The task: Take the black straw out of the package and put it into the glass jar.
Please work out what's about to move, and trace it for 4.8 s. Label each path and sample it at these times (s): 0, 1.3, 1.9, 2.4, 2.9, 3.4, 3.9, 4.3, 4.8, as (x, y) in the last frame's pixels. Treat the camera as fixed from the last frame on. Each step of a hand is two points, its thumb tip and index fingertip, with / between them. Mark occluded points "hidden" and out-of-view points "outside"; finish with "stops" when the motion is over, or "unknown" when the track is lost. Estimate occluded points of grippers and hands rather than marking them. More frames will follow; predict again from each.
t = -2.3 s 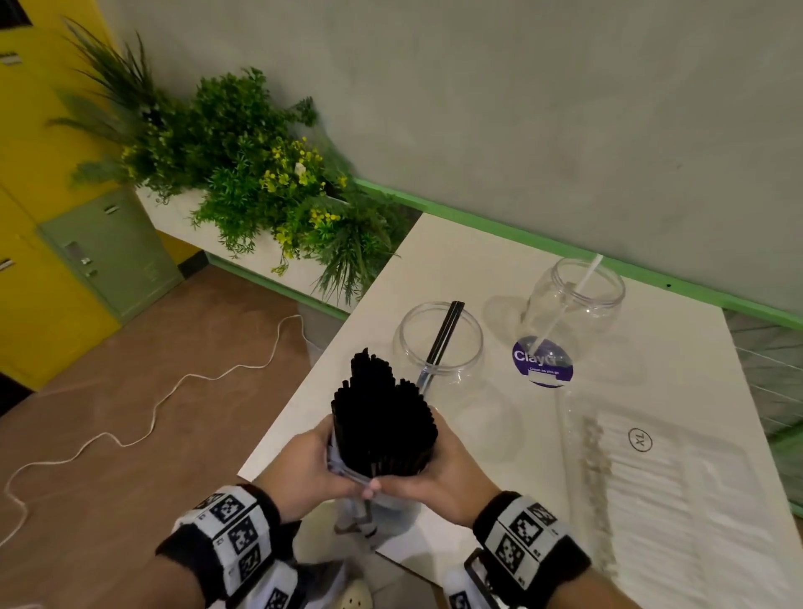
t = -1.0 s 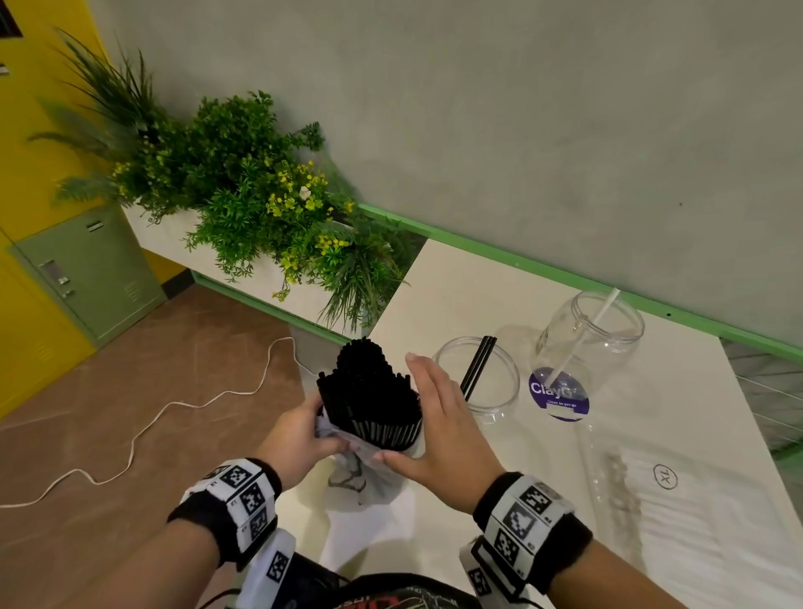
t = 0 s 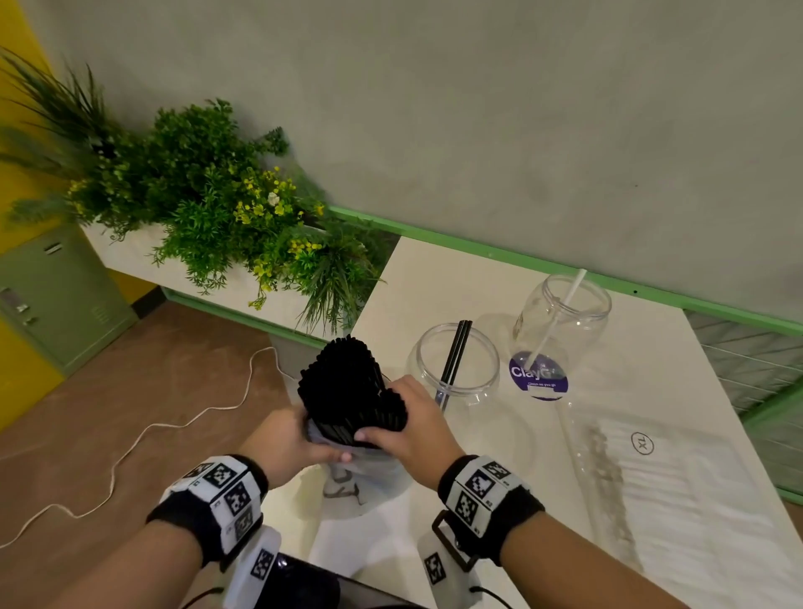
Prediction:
plastic bag of black straws: (354, 439) (369, 438) (368, 436) (371, 433) stops
bunch of black straws: hidden (411, 364) (437, 331) (494, 288) (472, 334) (448, 361) (447, 359) (452, 346) (454, 358)
left hand: (359, 461)/(336, 416) (348, 440)/(338, 394) (346, 435)/(337, 389) (346, 435)/(337, 391) (344, 437)/(336, 395) (343, 434)/(337, 391) (338, 432)/(339, 394) (337, 433)/(338, 392) (335, 436)/(336, 399)
right hand: (355, 433)/(375, 401) (384, 349)/(384, 344) (427, 275)/(430, 278) (490, 219)/(502, 219) (465, 284)/(479, 283) (447, 319)/(446, 293) (430, 324)/(428, 312) (453, 290)/(454, 295) (455, 299)/(456, 312)

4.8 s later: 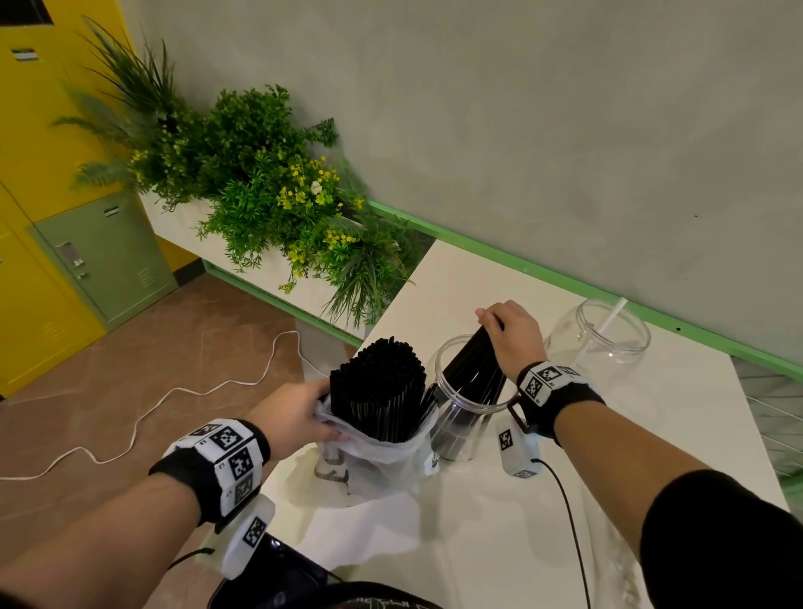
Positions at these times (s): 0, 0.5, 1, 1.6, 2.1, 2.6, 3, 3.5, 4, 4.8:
bunch of black straws: hidden hidden hidden (426, 394) (443, 364) (443, 355) (472, 334) (564, 292) (486, 360) (470, 376)
left hand: (342, 432)/(347, 395) (336, 432)/(344, 401) (342, 440)/(345, 392) (349, 436)/(347, 382) stops
right hand: (482, 311)/(481, 324) (383, 426)/(434, 347) (362, 417)/(393, 390) (389, 395)/(405, 386) (412, 345)/(426, 340) (441, 313)/(448, 279) (483, 269)/(505, 232) (620, 220)/(668, 180) (510, 315)/(526, 299) (469, 355)/(468, 338)

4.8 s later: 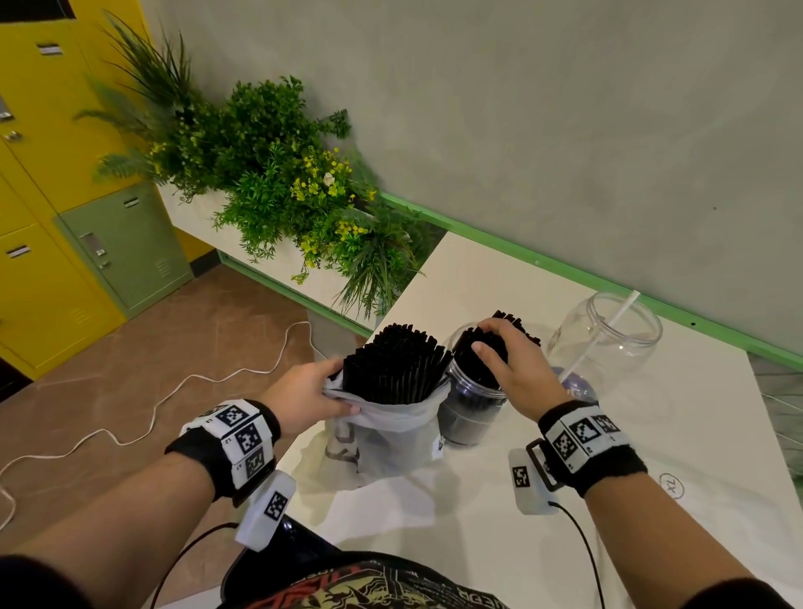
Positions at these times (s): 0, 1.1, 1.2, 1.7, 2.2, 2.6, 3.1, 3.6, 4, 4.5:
right hand: (477, 344)/(477, 327) (474, 376)/(459, 349) (475, 365)/(466, 363) (493, 312)/(502, 286) (467, 344)/(475, 298) (464, 316)/(477, 316) (471, 314)/(473, 312) (475, 309)/(474, 313) (478, 317)/(476, 316) (475, 309)/(480, 283)

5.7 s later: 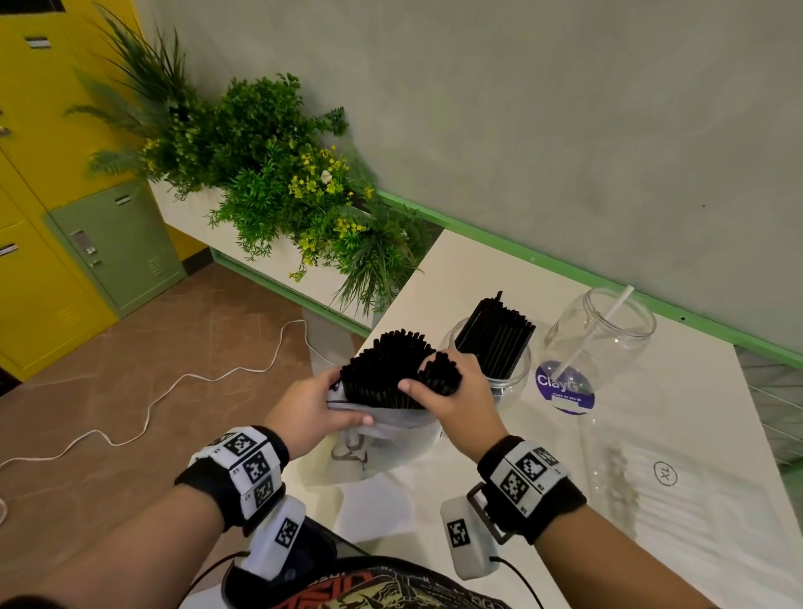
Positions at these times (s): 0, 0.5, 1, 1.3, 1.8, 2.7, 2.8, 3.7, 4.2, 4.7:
plastic bag of black straws: (384, 411) (390, 404) (389, 407) (392, 399) (392, 400) (391, 402) (392, 402) (394, 401) (394, 397) (391, 395)
bunch of black straws: (437, 377) (478, 321) (506, 305) (535, 292) (599, 276) (483, 348) (487, 348) hidden hidden hidden
left hand: (373, 420)/(364, 370) (373, 408)/(363, 369) (379, 411)/(358, 371) (372, 406)/(362, 366) (371, 405)/(364, 370) (366, 405)/(358, 361) (367, 404)/(359, 361) (371, 402)/(365, 364) stops
right hand: (401, 383)/(424, 382) (472, 287)/(494, 260) (526, 244)/(575, 197) (568, 228)/(624, 180) (656, 220)/(727, 167) (490, 317)/(490, 304) (495, 315)/(496, 303) (478, 354)/(493, 297) (452, 326)/(468, 317) (481, 300)/(484, 301)

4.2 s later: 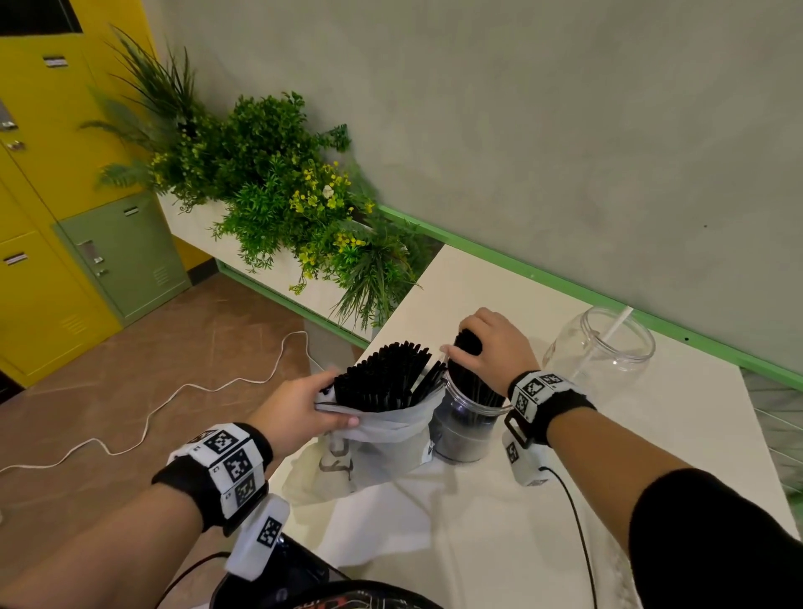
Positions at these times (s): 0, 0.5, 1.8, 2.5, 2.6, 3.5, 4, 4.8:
plastic bag of black straws: (381, 418) (379, 416) (376, 413) (375, 416) (372, 418) (382, 439) (386, 446) (402, 440)
left hand: (356, 419)/(357, 381) (354, 418)/(352, 378) (349, 417)/(348, 380) (349, 419)/(346, 380) (347, 422)/(346, 384) (383, 456)/(378, 401) (381, 446)/(375, 404) (389, 433)/(383, 408)
right hand: (443, 346)/(461, 336) (473, 319)/(478, 320) (470, 325)/(479, 315) (448, 340)/(458, 307) (421, 383)/(441, 333) (378, 446)/(399, 391) (401, 431)/(426, 421) (411, 451)/(450, 387)

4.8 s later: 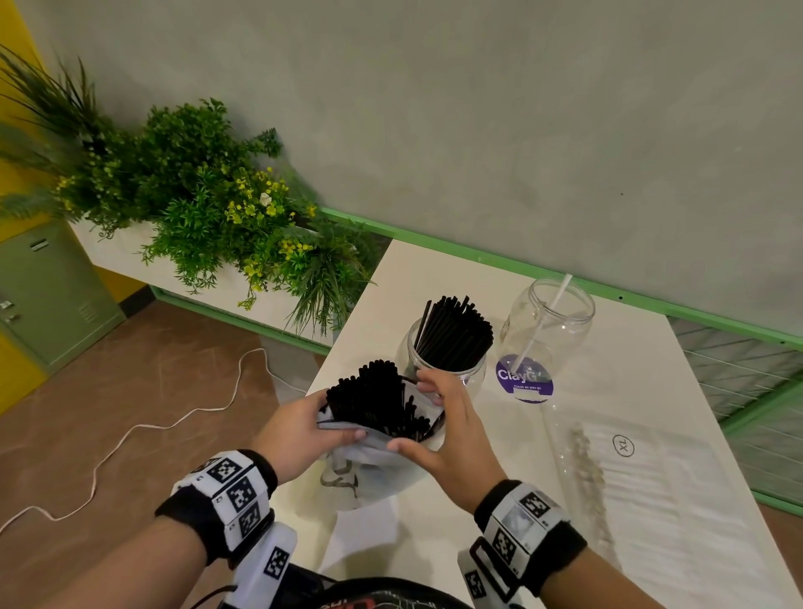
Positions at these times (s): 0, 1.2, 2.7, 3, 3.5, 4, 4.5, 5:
bunch of black straws: hidden (438, 373) (487, 297) (474, 323) (457, 344) (439, 338) hidden hidden
left hand: (364, 430)/(354, 406) (367, 426)/(362, 400) (367, 433)/(365, 404) (366, 432)/(359, 406) (363, 427)/(355, 399) (361, 422)/(356, 394) stops
right hand: (388, 441)/(417, 373) (421, 333)/(434, 325) (504, 242)/(528, 213) (470, 281)/(483, 261) (448, 322)/(442, 319) (425, 335)/(423, 323) (465, 322)/(463, 290) (427, 322)/(437, 299)

